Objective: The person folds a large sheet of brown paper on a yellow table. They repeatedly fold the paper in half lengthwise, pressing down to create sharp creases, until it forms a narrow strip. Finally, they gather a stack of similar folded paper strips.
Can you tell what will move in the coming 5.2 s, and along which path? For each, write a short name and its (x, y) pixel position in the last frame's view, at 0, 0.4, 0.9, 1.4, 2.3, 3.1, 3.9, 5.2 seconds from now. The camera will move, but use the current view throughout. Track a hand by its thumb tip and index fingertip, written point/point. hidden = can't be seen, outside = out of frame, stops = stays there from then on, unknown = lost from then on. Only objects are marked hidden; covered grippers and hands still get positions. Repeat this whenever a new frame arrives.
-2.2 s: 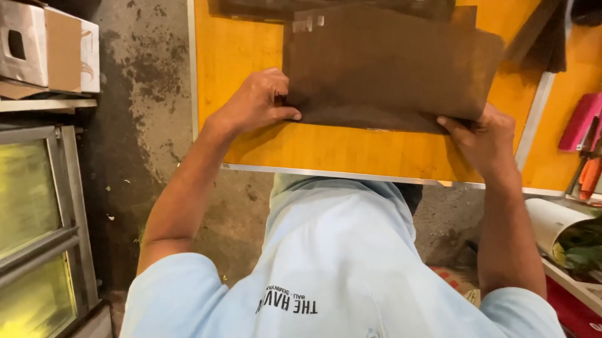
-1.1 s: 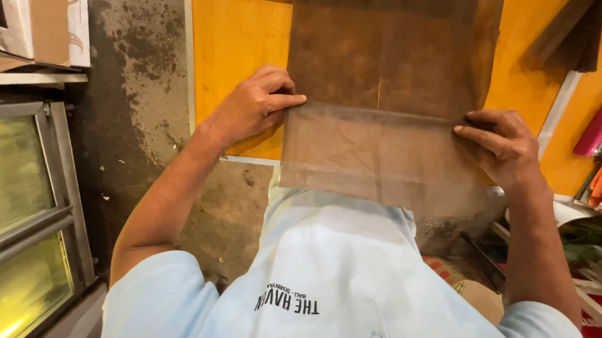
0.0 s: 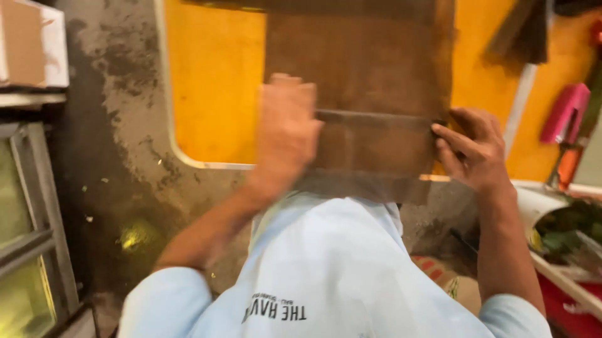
left hand: (320, 123)/(310, 86) (364, 152)/(363, 113) (359, 151)/(362, 110) (333, 125)/(321, 96) (282, 113)/(273, 111) (275, 108)/(268, 98) (366, 165)/(358, 118) (356, 160)/(361, 121)
right hand: (441, 136)/(436, 128) (435, 133)/(437, 129) (388, 117)/(390, 112) (392, 113)/(396, 116) (397, 111)/(401, 114) (381, 129)/(356, 117) (372, 132)/(356, 123) (355, 144)/(360, 115)

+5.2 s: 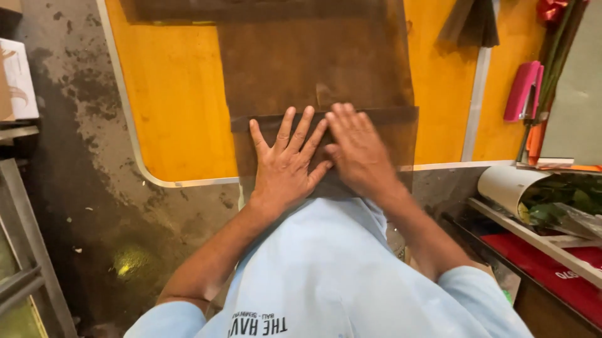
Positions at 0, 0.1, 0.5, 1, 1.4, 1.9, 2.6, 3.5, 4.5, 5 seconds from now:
large brown paper sheet: (322, 94) (320, 94) (320, 99) (324, 104) (323, 105) (325, 98) (326, 86) (324, 82) (324, 73) (321, 71)
left hand: (329, 160)/(328, 121) (330, 161)/(327, 122) (294, 151)/(301, 122) (271, 144)/(280, 126) (232, 139)/(265, 135) (219, 149)/(256, 136) (220, 158)/(256, 131) (249, 123)/(218, 139) (249, 116)/(231, 126) (250, 116)/(234, 118)
right hand: (326, 144)/(327, 115) (355, 137)/(353, 108) (390, 127)/(384, 103) (411, 150)/(386, 131) (411, 154)/(396, 140) (413, 127)/(403, 114) (423, 114)/(426, 119) (412, 109)/(438, 78) (404, 102)/(409, 106) (404, 103)/(409, 106)

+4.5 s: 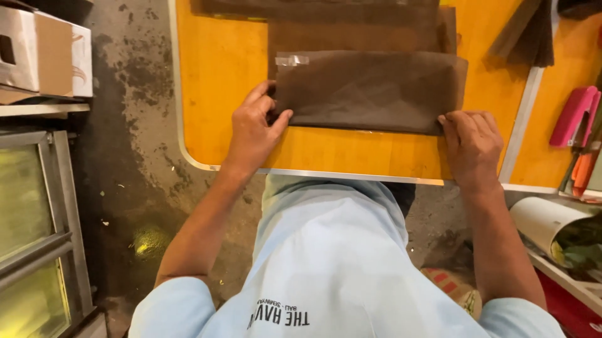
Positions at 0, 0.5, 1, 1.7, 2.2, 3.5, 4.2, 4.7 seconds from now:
large brown paper sheet: (367, 77) (364, 76) (364, 79) (365, 79) (365, 76) (365, 76) (356, 51) (369, 55)
left hand: (288, 111)/(270, 118) (289, 112)/(274, 112) (268, 110)/(304, 80) (325, 146)/(360, 125) (351, 136)/(357, 126) (333, 114)/(333, 80) (352, 142)/(347, 97) (331, 137)/(326, 98)
right hand: (443, 114)/(449, 120) (443, 116)/(448, 119) (443, 114)/(447, 120) (445, 113)/(450, 114) (352, 139)/(357, 117) (354, 154)/(363, 116) (348, 130)/(356, 92) (413, 135)/(430, 100)

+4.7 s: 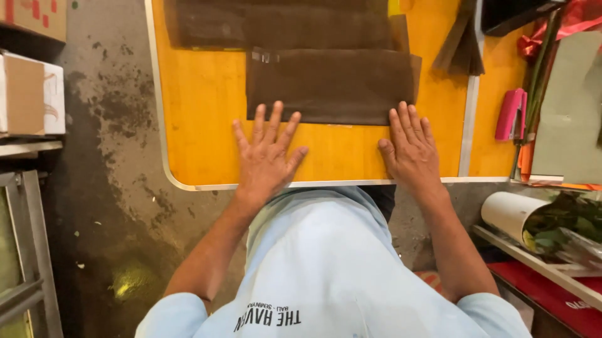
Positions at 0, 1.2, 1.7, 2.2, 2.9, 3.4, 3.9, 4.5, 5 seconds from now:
left hand: (306, 149)/(298, 114) (329, 151)/(320, 115) (326, 152)/(322, 118) (325, 152)/(324, 117) (341, 154)/(340, 113) (350, 158)/(350, 117) (352, 156)/(351, 116) (348, 155)/(350, 115) (350, 156)/(346, 111)
right hand: (378, 141)/(389, 110) (331, 74)/(339, 44) (325, 78)/(334, 79) (356, 80)/(353, 45) (389, 73)/(413, 66) (400, 88)/(404, 81) (379, 59)/(390, 38) (398, 78)/(394, 83) (390, 119)/(390, 122)

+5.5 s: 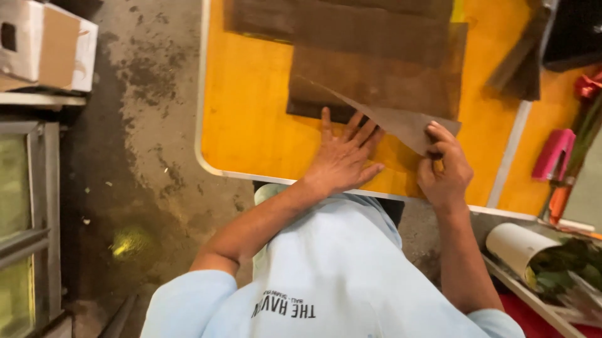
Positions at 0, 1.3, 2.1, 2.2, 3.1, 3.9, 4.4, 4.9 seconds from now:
large brown paper sheet: (376, 80) (377, 93) stops
left hand: (384, 166)/(383, 130) (317, 108)/(311, 98) (303, 96)/(303, 97) (300, 96)/(299, 101) (299, 116)/(298, 115) (299, 114)/(303, 102) (298, 118)/(305, 106) (293, 116)/(313, 102)
right hand: (430, 148)/(430, 152) (457, 133)/(471, 132) (451, 125)/(457, 122) (452, 125)/(456, 123) (445, 125)/(450, 124) (453, 126)/(460, 125) (454, 127)/(467, 126) (453, 124)/(455, 123)

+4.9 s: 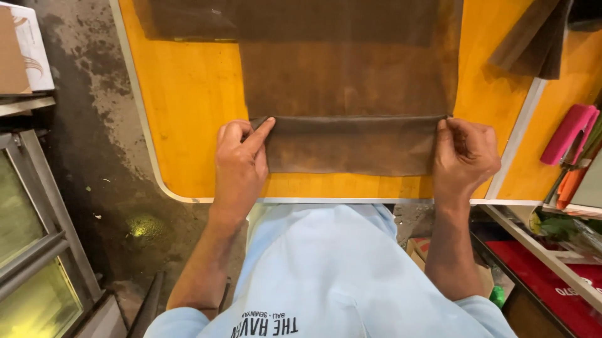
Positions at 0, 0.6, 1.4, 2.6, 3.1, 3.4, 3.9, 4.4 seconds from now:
left hand: (254, 137)/(273, 119) (270, 133)/(276, 117) (334, 161)/(335, 122) (378, 153)/(354, 112) (374, 170)/(372, 122) (318, 167)/(312, 118) (343, 172)/(319, 118) (333, 170)/(325, 124)
right hand: (446, 121)/(448, 120) (444, 125)/(429, 121) (441, 131)/(432, 124) (409, 138)/(430, 109) (411, 139)/(430, 110) stops

